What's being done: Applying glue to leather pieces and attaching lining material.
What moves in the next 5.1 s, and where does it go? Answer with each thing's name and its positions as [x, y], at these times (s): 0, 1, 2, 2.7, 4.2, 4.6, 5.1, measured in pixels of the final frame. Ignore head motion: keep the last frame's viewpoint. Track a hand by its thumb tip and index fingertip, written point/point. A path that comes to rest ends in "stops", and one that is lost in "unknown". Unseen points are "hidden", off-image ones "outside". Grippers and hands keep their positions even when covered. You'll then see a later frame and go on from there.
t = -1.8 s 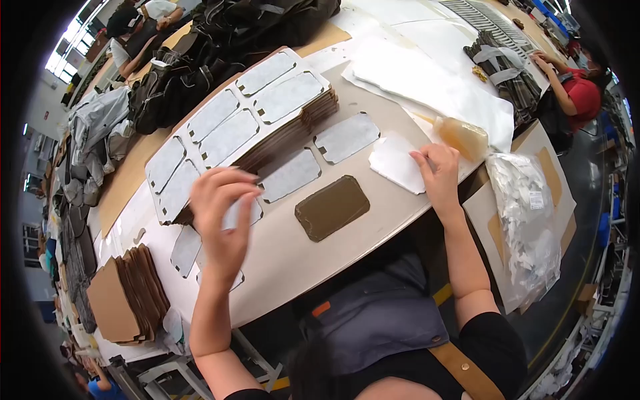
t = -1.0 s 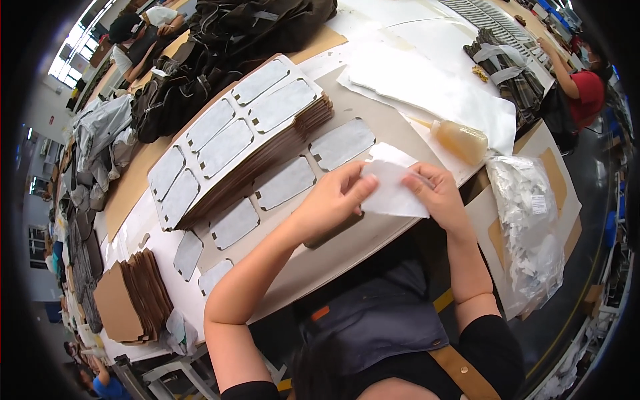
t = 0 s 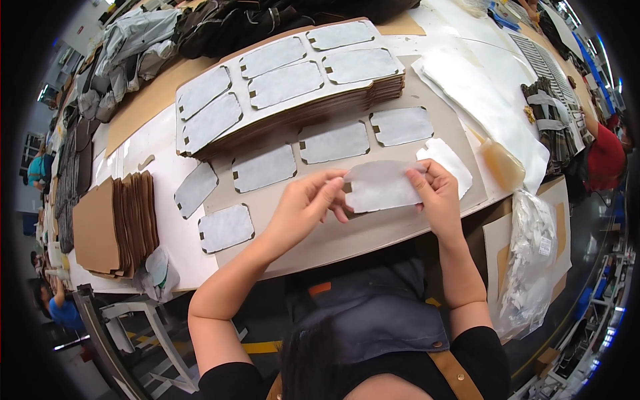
white notched lining sheet: [384, 186] [371, 189] stops
left hand: [338, 180]/[353, 185] [302, 189]/[311, 179] [313, 214]/[343, 205] stops
right hand: [407, 170]/[405, 173] [391, 173]/[392, 176] [395, 181]/[399, 165] [397, 186]/[398, 164] [398, 182]/[401, 156] [395, 185]/[397, 175] [409, 187]/[407, 172]

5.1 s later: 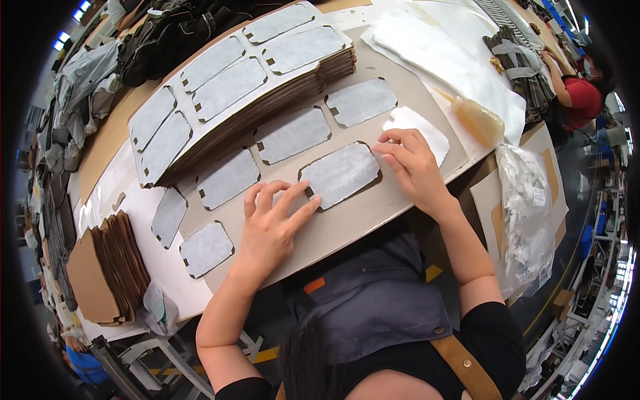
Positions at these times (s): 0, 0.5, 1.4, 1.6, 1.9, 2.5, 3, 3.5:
white notched lining sheet: [340, 174] [339, 173] [339, 171] [339, 172] [338, 175] [339, 176] [302, 164] [210, 52]
olive-brown leather piece: [340, 175] [340, 175] [340, 175] [340, 175] [340, 175] [339, 177] [302, 166] [210, 53]
right hand: [382, 164]/[377, 150] [360, 218]/[372, 150] [366, 204]/[385, 142] [361, 195]/[378, 133] [366, 154]/[363, 135] [361, 167]/[369, 153] [412, 139]/[429, 113] [482, 127]/[506, 118]

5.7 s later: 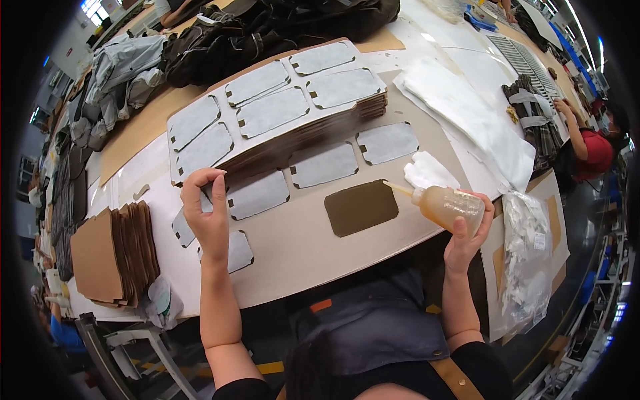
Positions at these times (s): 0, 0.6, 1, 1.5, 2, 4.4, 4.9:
glue squeeze bottle: [450, 208] [450, 211] [446, 214] [424, 216] [397, 219] [397, 237] [397, 241]
right hand: [458, 218]/[475, 192] [454, 220]/[477, 195] [444, 224]/[472, 196] [418, 232]/[451, 199] [389, 240]/[422, 198] [396, 259]/[422, 214] [400, 270]/[422, 217]

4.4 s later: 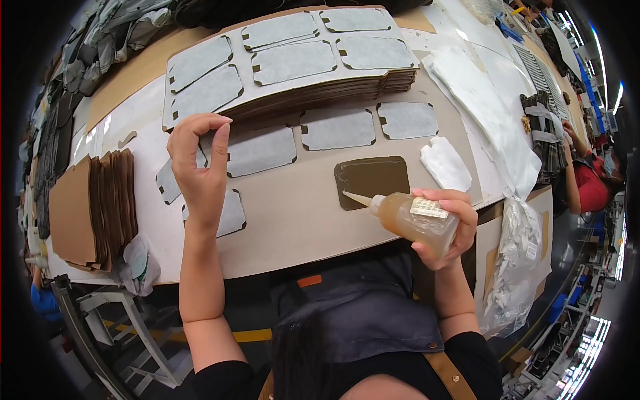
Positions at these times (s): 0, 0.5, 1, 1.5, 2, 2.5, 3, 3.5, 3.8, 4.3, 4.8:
glue squeeze bottle: [416, 220] [417, 225] [426, 231] [488, 174] [472, 157] [474, 166] [476, 195] [466, 236] [455, 243] [428, 253] [475, 203]
right hand: [406, 243]/[443, 201] [410, 256]/[442, 203] [425, 262]/[450, 205] [514, 185]/[509, 152] [480, 171]/[498, 130] [482, 177]/[497, 136] [486, 209]/[498, 166] [471, 255]/[496, 228] [453, 265]/[492, 238] [412, 280]/[468, 249] [502, 226]/[494, 193]

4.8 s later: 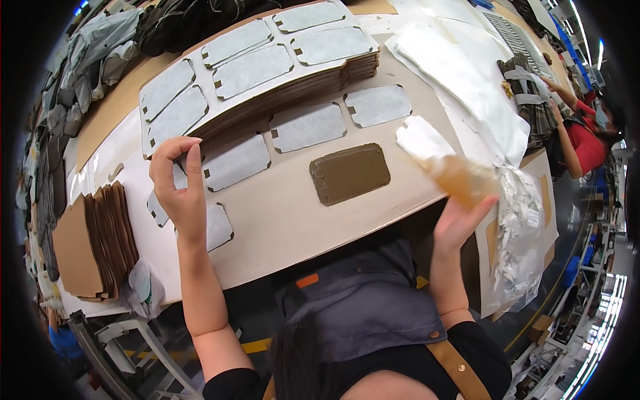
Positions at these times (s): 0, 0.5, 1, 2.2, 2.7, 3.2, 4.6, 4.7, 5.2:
glue squeeze bottle: [464, 180] [480, 135] stops
white notched lining sheet: hidden [422, 149] [420, 144] [419, 179] [362, 179] [356, 175] stops
left hand: [192, 148]/[194, 145] [199, 150]/[198, 150] [310, 163]/[314, 157] [423, 161]/[416, 156] [351, 158]/[350, 154] [287, 171]/[290, 148] [281, 199]/[313, 178] [288, 201]/[321, 182] [295, 205]/[327, 191]
right hand: [495, 200]/[483, 167] [493, 148]/[512, 147] [438, 142]/[444, 147] [441, 161]/[432, 155] [389, 182]/[382, 153] [384, 170]/[366, 159] [371, 167]/[355, 160] [371, 167]/[355, 160] [380, 167]/[369, 156]

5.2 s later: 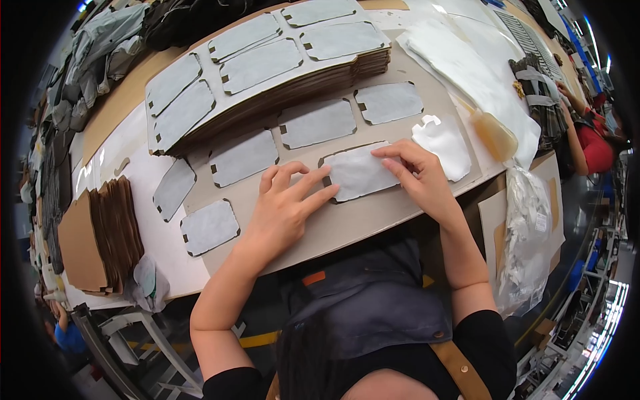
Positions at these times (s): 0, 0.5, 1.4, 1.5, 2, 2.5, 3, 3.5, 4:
left hand: [302, 201]/[334, 187] [302, 204]/[331, 189] [367, 240]/[369, 176] [368, 241]/[369, 177] [366, 242]/[366, 177] [364, 227]/[350, 156] [363, 245]/[354, 176] [338, 211]/[329, 154] [335, 193]/[327, 145]
right hand: [389, 164]/[378, 153] [392, 164]/[384, 155] [388, 166]/[382, 154] [390, 166]/[382, 154] [368, 216]/[377, 157] [371, 205]/[402, 142] [368, 223]/[390, 161] [367, 191]/[382, 145] [381, 173]/[395, 148]

